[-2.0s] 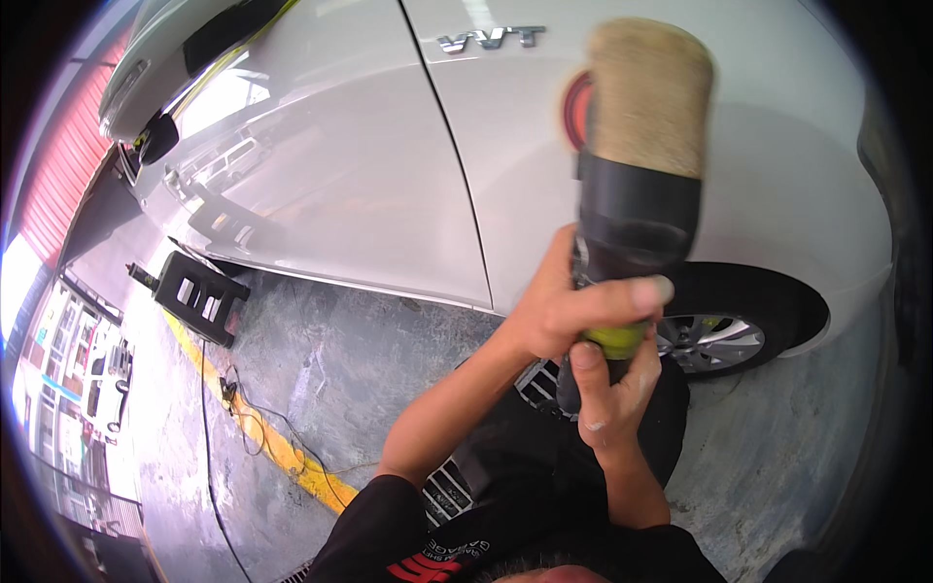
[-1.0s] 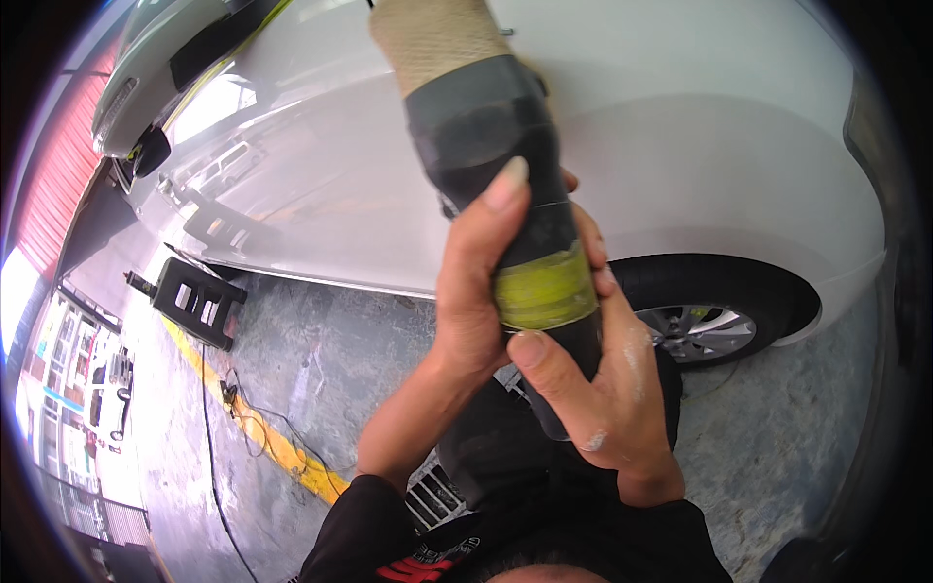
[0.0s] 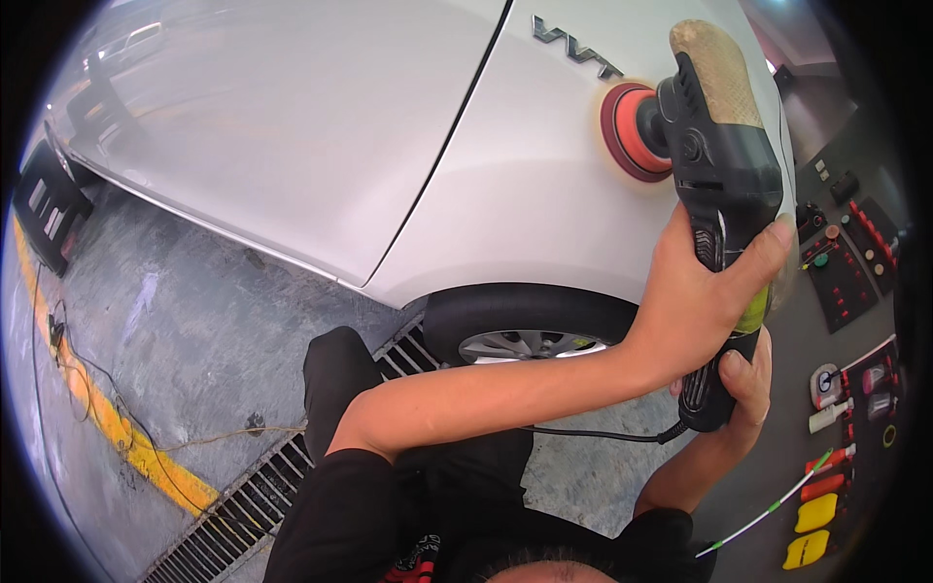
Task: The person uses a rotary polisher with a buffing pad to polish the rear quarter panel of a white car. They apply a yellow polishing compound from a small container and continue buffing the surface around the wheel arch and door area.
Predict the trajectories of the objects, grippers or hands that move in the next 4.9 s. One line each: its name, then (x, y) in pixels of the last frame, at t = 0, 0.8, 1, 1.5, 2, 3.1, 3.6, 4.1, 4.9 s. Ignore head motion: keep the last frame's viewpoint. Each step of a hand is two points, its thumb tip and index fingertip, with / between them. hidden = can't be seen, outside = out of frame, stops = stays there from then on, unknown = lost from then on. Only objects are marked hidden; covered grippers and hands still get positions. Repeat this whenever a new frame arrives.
black corded polisher with yellow tape and orange pad: (725, 197) (708, 195) (700, 183) (686, 159) (551, 121) (484, 78) (474, 82) (462, 84) (477, 68)
left hand: (780, 234)/(755, 222) (769, 235)/(736, 217) (768, 227)/(727, 207) (764, 205)/(724, 189) (606, 137)/(587, 177) (498, 87)/(513, 112) (488, 92)/(511, 118) (451, 88)/(503, 119) (489, 69)/(510, 112)
right hand: (738, 359)/(695, 315) (727, 372)/(677, 312) (720, 364)/(667, 305) (716, 359)/(656, 304) (524, 309)/(533, 226) (435, 259)/(453, 187) (417, 263)/(448, 191) (389, 272)/(439, 214) (414, 260)/(439, 198)

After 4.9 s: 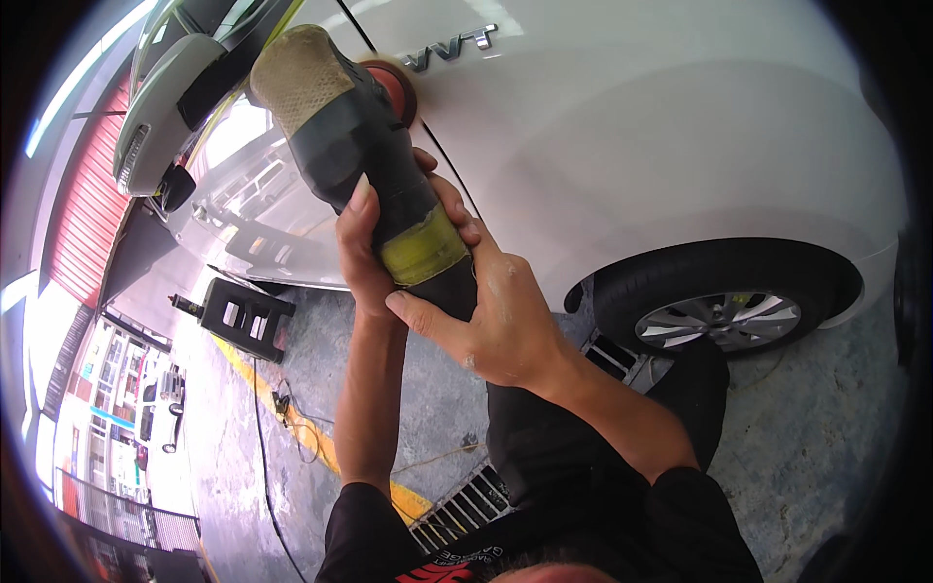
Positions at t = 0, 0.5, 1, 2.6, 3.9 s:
black corded polisher with yellow tape and orange pad: (369, 168) (364, 164) (611, 217) (473, 206) (459, 251)
left hand: (342, 189)/(431, 159) (338, 185)/(421, 150) (627, 293)/(637, 262) (472, 254)/(526, 199) (472, 327)/(528, 230)
right hand: (403, 302)/(446, 240) (402, 296)/(444, 234) (551, 351)/(592, 278) (493, 318)/(520, 247) (517, 336)/(540, 268)

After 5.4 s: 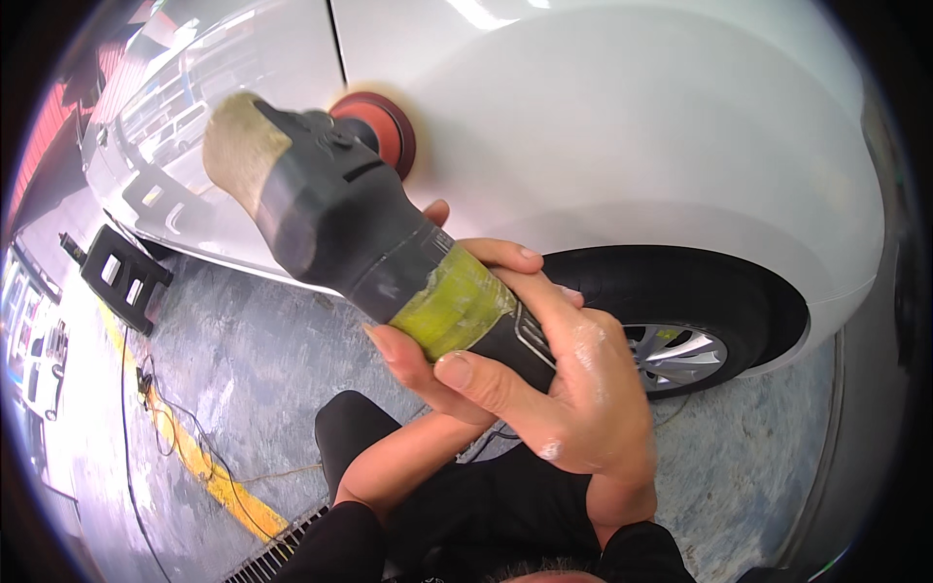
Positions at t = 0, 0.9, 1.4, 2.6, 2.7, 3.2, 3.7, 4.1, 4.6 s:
black corded polisher with yellow tape and orange pad: (357, 233) (351, 206) (482, 119) (361, 94) (329, 96) (334, 115) (321, 106) (747, 125) (349, 86)
left hand: (336, 341)/(442, 203) (340, 312)/(448, 190) (425, 274)/(557, 201) (310, 207)/(442, 110) (277, 206)/(411, 101) (299, 242)/(430, 115) (272, 244)/(425, 112) (723, 274)/(711, 192) (262, 206)/(428, 95)
right hand: (455, 364)/(481, 287) (428, 330)/(456, 265) (488, 343)/(519, 237) (387, 276)/(421, 190) (365, 268)/(403, 185) (407, 284)/(442, 209) (411, 284)/(443, 218) (726, 374)/(664, 226) (392, 273)/(424, 200)

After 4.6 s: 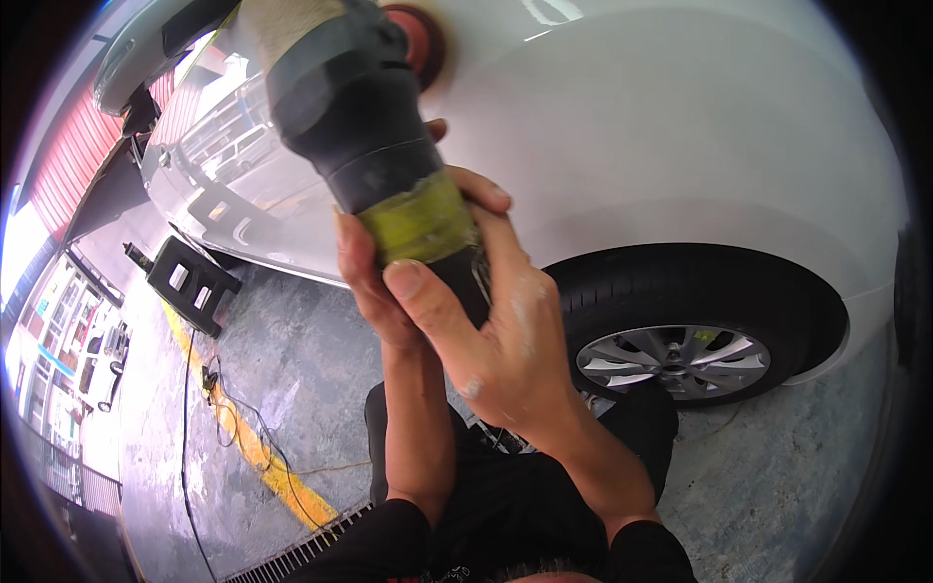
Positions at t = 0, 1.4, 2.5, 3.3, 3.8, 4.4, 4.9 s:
black corded polisher with yellow tape and orange pad: (364, 131) (385, 231) (432, 132) (405, 118) (739, 113) (437, 93) (820, 216)
left hand: (308, 226)/(434, 126) (348, 300)/(441, 197) (342, 249)/(491, 138) (348, 229)/(482, 134) (744, 265)/(757, 233) (393, 207)/(522, 121) (828, 343)/(797, 240)
right hand: (405, 271)/(441, 213) (463, 344)/(489, 279) (493, 343)/(532, 242) (486, 316)/(512, 248) (762, 415)/(722, 258) (543, 311)/(553, 225) (763, 400)/(759, 286)

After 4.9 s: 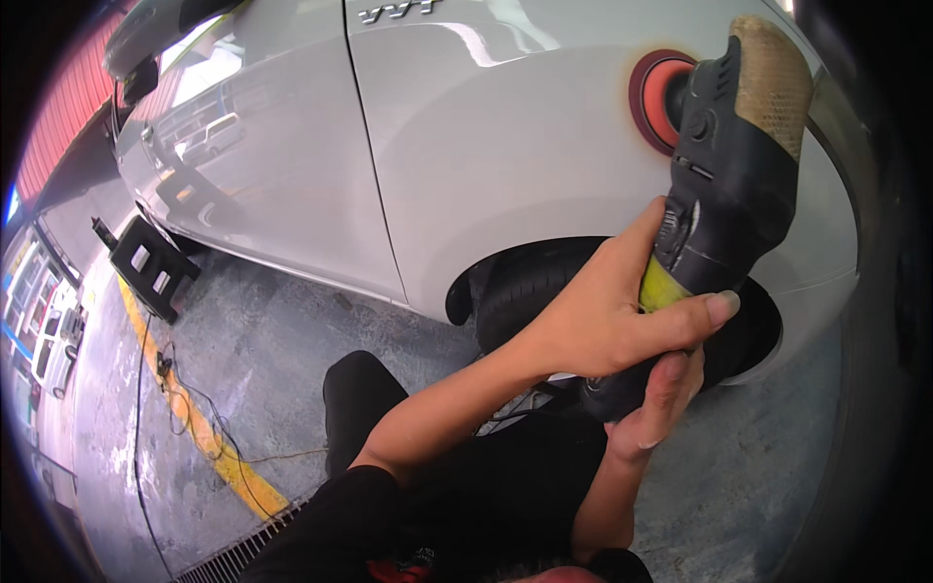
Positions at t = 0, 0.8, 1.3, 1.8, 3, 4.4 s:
black corded polisher with yellow tape and orange pad: (722, 211) (401, 235) (691, 200) (478, 151) (428, 130) (603, 77)
left hand: (725, 304)/(703, 232) (422, 285)/(462, 225) (691, 299)/(678, 228) (496, 203)/(542, 182) (411, 174)/(504, 155) (651, 127)/(647, 159)
right hand: (671, 355)/(673, 273) (447, 330)/(480, 267) (631, 354)/(638, 280) (511, 302)/(538, 230) (454, 288)/(497, 225) (611, 236)/(591, 188)

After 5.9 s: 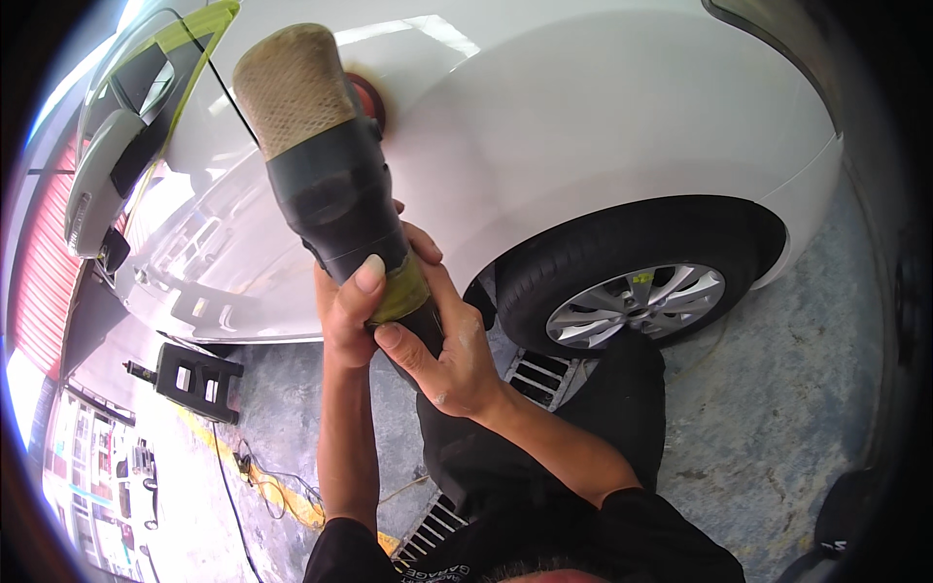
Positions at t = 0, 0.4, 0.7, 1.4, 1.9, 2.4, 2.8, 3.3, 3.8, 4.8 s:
black corded polisher with yellow tape and orange pad: (343, 204) (330, 208) (430, 126) (456, 91) (322, 104) (390, 71) (342, 85) (618, 47) (348, 181) (325, 249)
left hand: (380, 271)/(402, 205) (363, 272)/(393, 208) (434, 198)/(478, 151) (429, 131)/(501, 120) (295, 157)/(384, 120) (358, 105)/(449, 97) (315, 127)/(403, 106) (679, 97)/(661, 144) (366, 184)/(463, 188) (329, 274)/(375, 228)
right hand: (383, 331)/(402, 250) (376, 334)/(397, 255) (423, 301)/(456, 211) (446, 263)/(478, 176) (348, 249)/(394, 175) (389, 227)/(426, 155) (356, 235)/(393, 167) (668, 215)/(594, 182) (428, 275)/(435, 233) (366, 330)/(382, 265)

